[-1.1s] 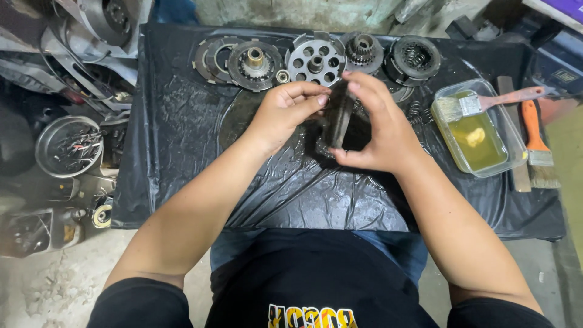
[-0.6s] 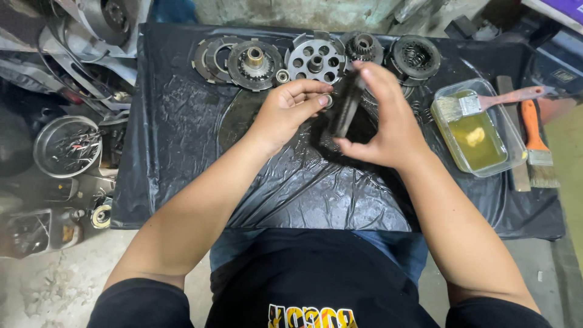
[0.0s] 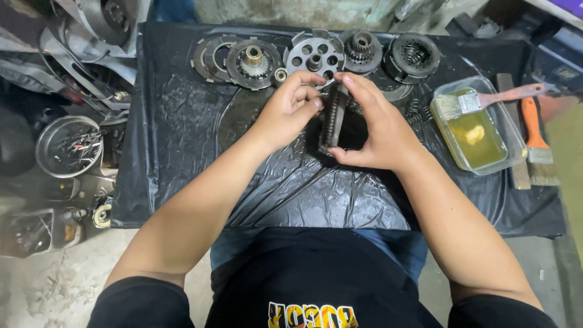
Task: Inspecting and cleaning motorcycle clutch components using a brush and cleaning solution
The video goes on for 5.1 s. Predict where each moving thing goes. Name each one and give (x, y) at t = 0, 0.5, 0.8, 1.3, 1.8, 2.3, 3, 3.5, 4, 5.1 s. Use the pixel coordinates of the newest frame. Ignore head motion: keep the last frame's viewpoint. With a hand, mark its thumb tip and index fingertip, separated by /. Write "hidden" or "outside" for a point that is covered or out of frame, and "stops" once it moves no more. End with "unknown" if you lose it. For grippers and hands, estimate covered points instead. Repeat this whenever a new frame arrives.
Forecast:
dark rectangular scrub brush: (332, 116) (340, 108) (333, 120) (351, 95) (351, 98) (346, 103) (345, 105) (334, 113) (333, 114) (347, 100)
right hand: (334, 149)/(344, 77) (334, 142)/(354, 71) (333, 150)/(348, 80) (340, 129)/(376, 55) (339, 130)/(371, 61) (338, 136)/(361, 67) (337, 136)/(358, 68) (331, 146)/(347, 77) (330, 146)/(346, 74) (338, 133)/(365, 62)

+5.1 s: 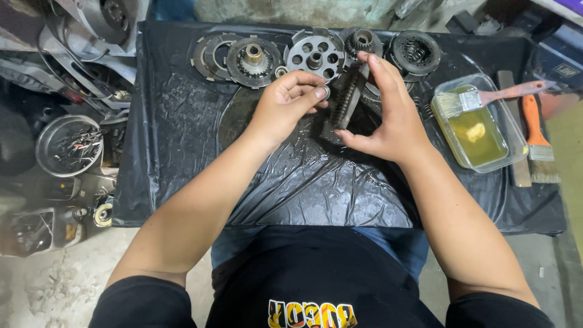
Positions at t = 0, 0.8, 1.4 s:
dark rectangular scrub brush: (349, 97) (337, 110) (344, 105)
small round metal nut: (324, 92) (323, 95) (328, 104)
left hand: (320, 94)/(323, 83) (319, 98)/(315, 89) (324, 107)/(325, 89)
right hand: (340, 130)/(368, 57) (333, 141)/(354, 70) (336, 136)/(364, 60)

